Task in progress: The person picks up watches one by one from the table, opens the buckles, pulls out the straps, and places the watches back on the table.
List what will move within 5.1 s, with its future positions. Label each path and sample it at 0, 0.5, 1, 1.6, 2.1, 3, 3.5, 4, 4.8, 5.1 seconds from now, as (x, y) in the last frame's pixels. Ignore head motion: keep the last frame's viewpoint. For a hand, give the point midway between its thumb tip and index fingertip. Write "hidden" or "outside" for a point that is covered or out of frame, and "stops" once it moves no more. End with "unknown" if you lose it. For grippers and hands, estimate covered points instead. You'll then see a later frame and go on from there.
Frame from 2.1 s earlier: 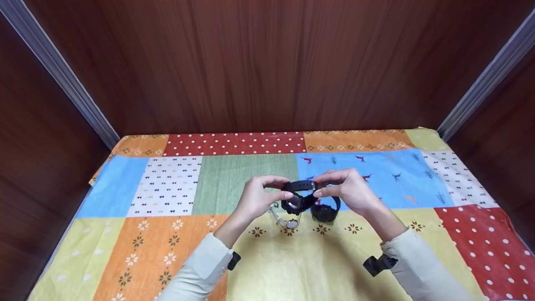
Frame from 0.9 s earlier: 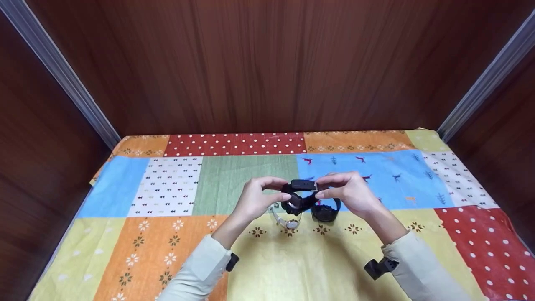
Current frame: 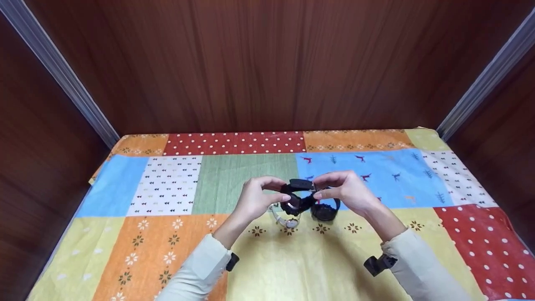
left hand: (292, 188) (293, 191) (294, 192) (294, 193) (294, 193) (292, 193) (291, 194) (295, 192) (303, 188) (304, 190)
right hand: (315, 187) (312, 186) (304, 188) (303, 189) (311, 184) (318, 184) (318, 186) (316, 184) stops

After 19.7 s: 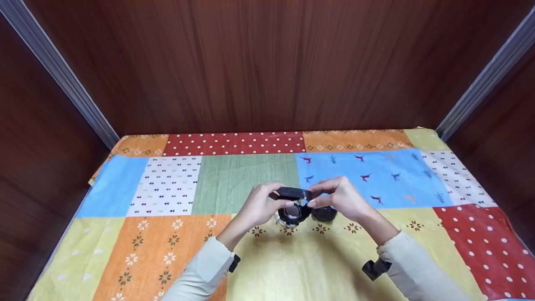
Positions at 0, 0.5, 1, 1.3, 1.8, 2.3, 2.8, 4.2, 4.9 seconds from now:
right hand: (311, 196) (314, 195) (315, 195) (316, 194) (320, 194) stops

